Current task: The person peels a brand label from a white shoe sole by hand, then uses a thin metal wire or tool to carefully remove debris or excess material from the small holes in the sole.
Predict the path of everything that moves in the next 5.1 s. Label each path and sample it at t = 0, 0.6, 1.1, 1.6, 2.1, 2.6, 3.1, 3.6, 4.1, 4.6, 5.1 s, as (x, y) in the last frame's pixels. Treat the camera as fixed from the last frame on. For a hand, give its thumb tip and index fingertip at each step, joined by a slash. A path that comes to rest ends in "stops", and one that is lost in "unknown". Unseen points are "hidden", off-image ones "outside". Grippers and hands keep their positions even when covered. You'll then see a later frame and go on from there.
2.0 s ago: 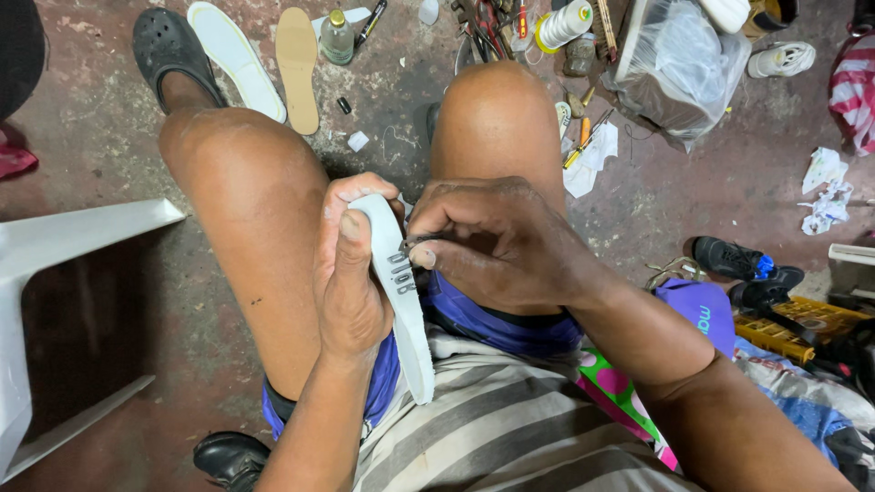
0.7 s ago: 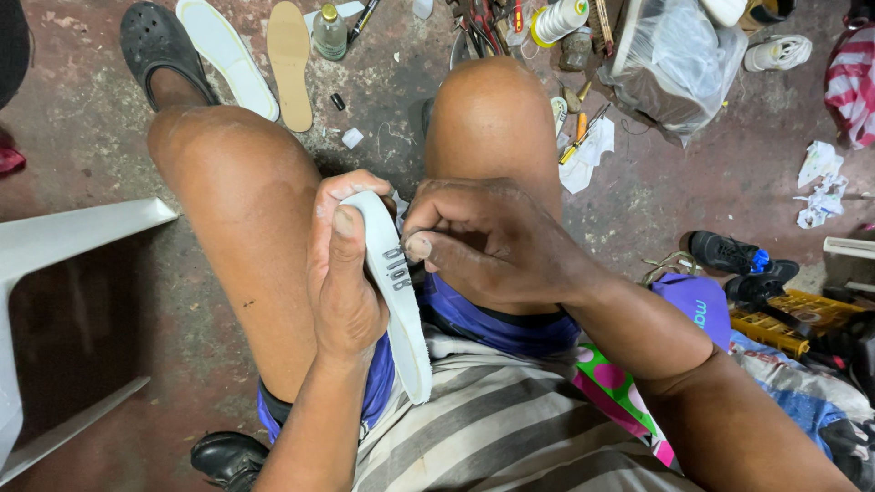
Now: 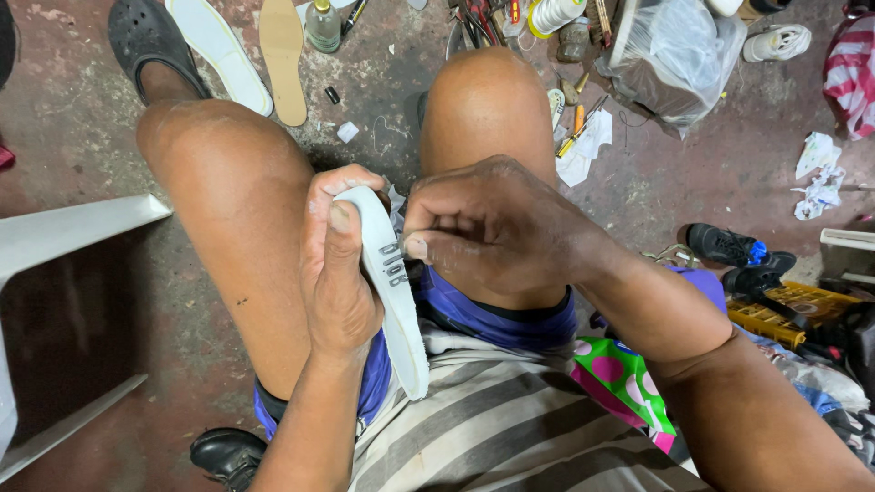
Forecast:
white foam sole with DIOR lettering: (395, 295) (360, 265) (424, 214) (500, 140) (461, 119) (453, 123) stops
small thin metal blade: (401, 243) hidden hidden hidden hidden hidden (407, 213) (407, 217) stops
left hand: (337, 211)/(372, 189) (227, 253)/(260, 188) (256, 268)/(290, 233) (415, 192)/(437, 161) (385, 178)/(403, 148) stops
right hand: (418, 247)/(431, 248) (421, 282)/(417, 283) (454, 249)/(455, 229) (550, 194)/(566, 187) (456, 226)/(441, 206) (444, 233)/(444, 209) (423, 224)/(425, 213) (421, 224)/(423, 209) (423, 227)/(425, 210) stops

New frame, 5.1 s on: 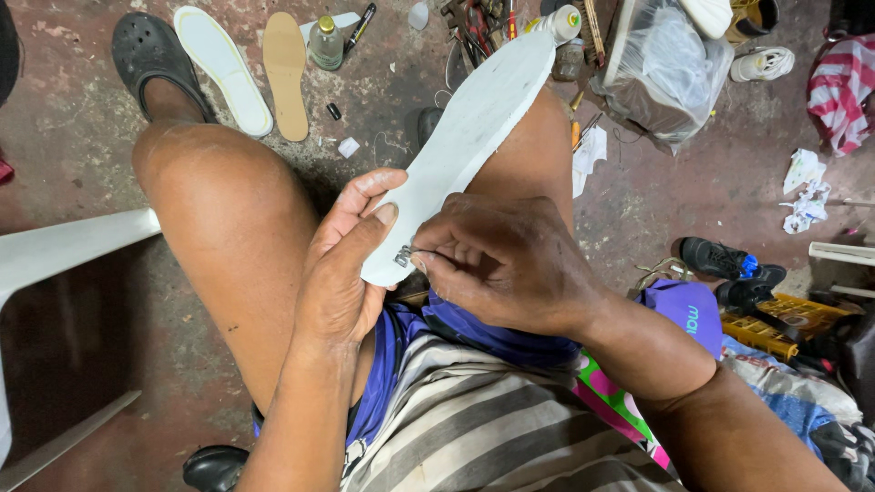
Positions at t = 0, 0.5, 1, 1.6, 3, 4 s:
white foam sole with DIOR lettering: (454, 153) (453, 152) (453, 151) (449, 151) (451, 146) (506, 132)
left hand: (388, 207)/(402, 175) (386, 207)/(400, 175) (386, 210)/(396, 176) (388, 210)/(398, 177) (387, 207)/(397, 176) (407, 192)/(440, 167)
right hand: (421, 263)/(425, 247) (420, 262)/(423, 245) (421, 259)/(424, 244) (422, 259)/(422, 243) (421, 252)/(430, 245) (555, 133)/(557, 135)

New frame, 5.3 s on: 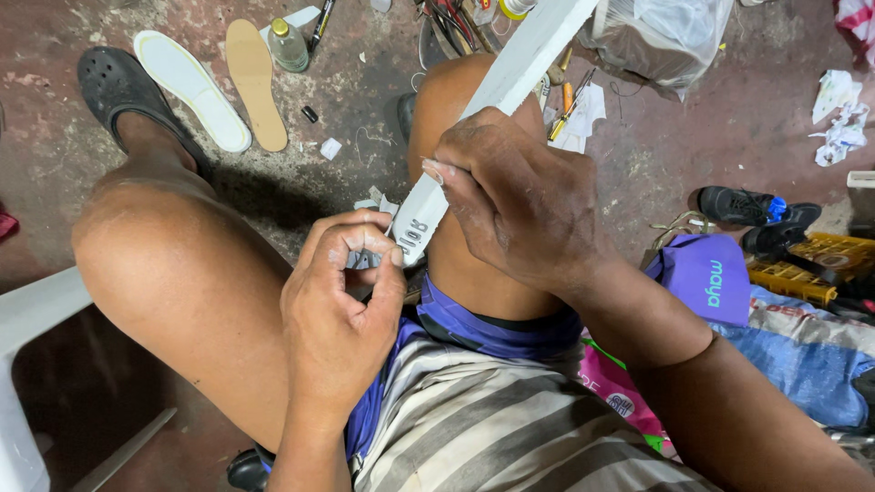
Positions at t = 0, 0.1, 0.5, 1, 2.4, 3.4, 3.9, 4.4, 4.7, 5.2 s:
white foam sole with DIOR lettering: (479, 120) (477, 117) (478, 112) (481, 104) (494, 96) (487, 108) (353, 101) (431, 52) (468, 107) (473, 87)
small thin metal blade: hidden hidden hidden hidden hidden (416, 223) hidden hidden hidden (398, 209)
left hand: (393, 253)/(386, 244) (391, 252)/(381, 242) (391, 252)/(381, 243) (390, 257)/(380, 245) (417, 262)/(394, 247) (427, 257)/(395, 234) (432, 220)/(423, 209) (474, 204)/(464, 188) (408, 235)/(391, 219) (396, 228)/(381, 218)
right hand: (434, 167)/(449, 157) (431, 165)/(450, 158) (432, 162)/(448, 155) (446, 149)/(462, 141) (468, 127)/(487, 127) (434, 225)/(435, 213) (394, 270)/(386, 265) (464, 265)/(453, 255) (433, 235)/(422, 222) (419, 212)/(413, 195)

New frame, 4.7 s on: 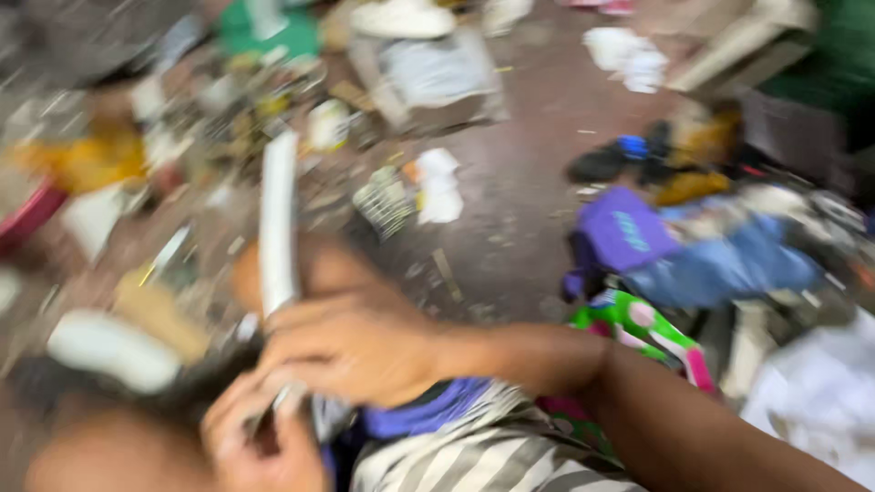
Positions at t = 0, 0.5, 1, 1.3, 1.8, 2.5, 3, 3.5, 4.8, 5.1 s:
white foam sole with DIOR lettering: (279, 260) (259, 254) (251, 265) (248, 264) (273, 291) (272, 296) (270, 301) stops
small thin metal blade: hidden (255, 374) (252, 383) (248, 381) (266, 381) (275, 385) (285, 380) (277, 383) stops
left hand: (294, 379)/(270, 378) (272, 385)/(252, 387) (269, 393)/(252, 392) (297, 379)/(226, 398) (278, 401)/(222, 421) (289, 399)/(230, 426) (295, 401)/(243, 426) (294, 400)/(235, 427) stops
right hand: (281, 380)/(270, 376) (273, 365)/(260, 357) (279, 374)/(249, 366) (273, 374)/(251, 366) (285, 374)/(275, 361) (299, 375)/(272, 364) (304, 373)/(289, 360) (296, 378)/(282, 366) (293, 381)/(283, 369) (295, 384)/(281, 379)

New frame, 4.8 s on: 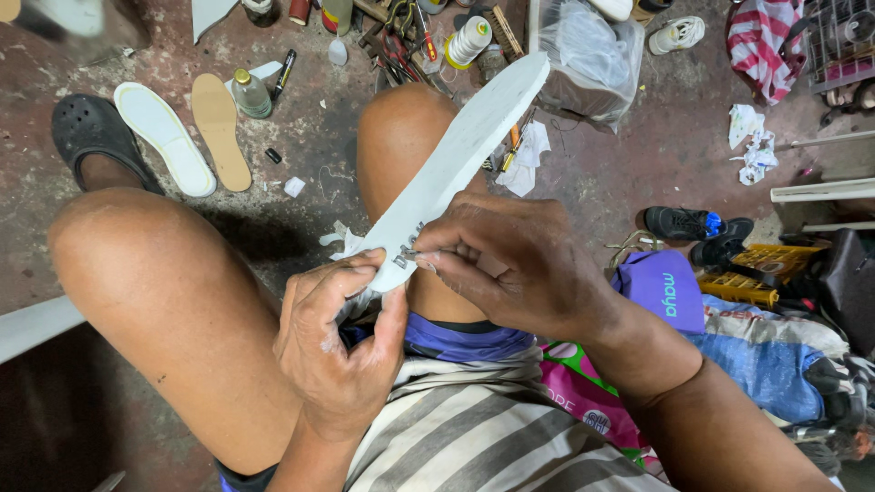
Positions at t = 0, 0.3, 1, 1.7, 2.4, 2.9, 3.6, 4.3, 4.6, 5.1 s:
left hand: (402, 276)/(359, 266) (401, 276)/(362, 269) (401, 273)/(359, 266) (404, 275)/(362, 265) (406, 274)/(360, 262) (407, 275)/(365, 265) (411, 278)/(370, 265) (416, 280)/(375, 265) stops
right hand: (426, 261)/(427, 243) (428, 264)/(426, 251) (424, 255)/(422, 233) (426, 266)/(427, 249) (430, 272)/(426, 253) (429, 267)/(434, 249) (429, 261)/(433, 241) (441, 268)/(438, 245) stops

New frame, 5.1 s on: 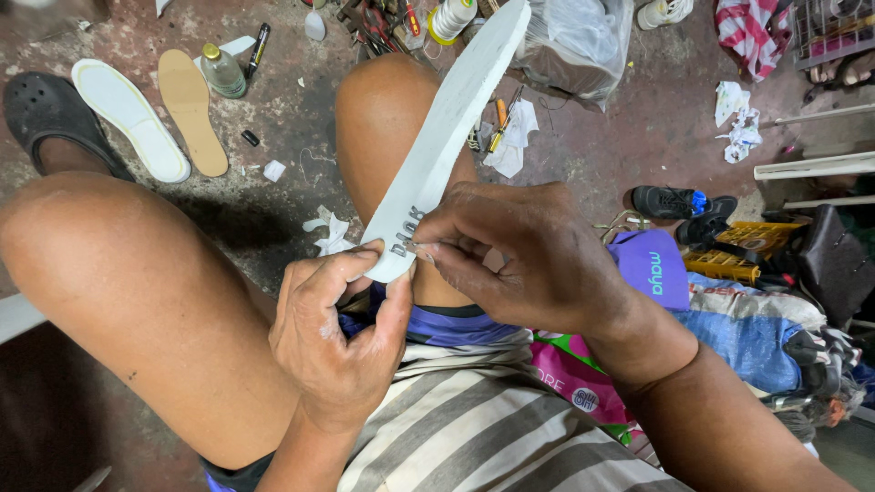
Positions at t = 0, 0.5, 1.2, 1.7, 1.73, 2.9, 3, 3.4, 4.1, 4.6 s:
white foam sole with DIOR lettering: (439, 139) (420, 100) (360, 94) stops
small thin metal blade: (410, 245) (417, 181) (437, 199) (444, 213) (444, 213) (434, 212) stops
left hand: (408, 267)/(360, 253) (416, 245)/(364, 232) (451, 247)/(399, 148) (452, 245)/(405, 145) (452, 244)/(404, 146) (452, 245)/(397, 144) stops
right hand: (428, 252)/(427, 240) (429, 183)/(427, 171) (451, 204)/(457, 191) (457, 225)/(465, 205) (456, 225)/(464, 204) (450, 219)/(449, 196) (449, 216)/(448, 193) (450, 209)/(451, 200) (448, 215)/(442, 196) (449, 210)/(439, 192)

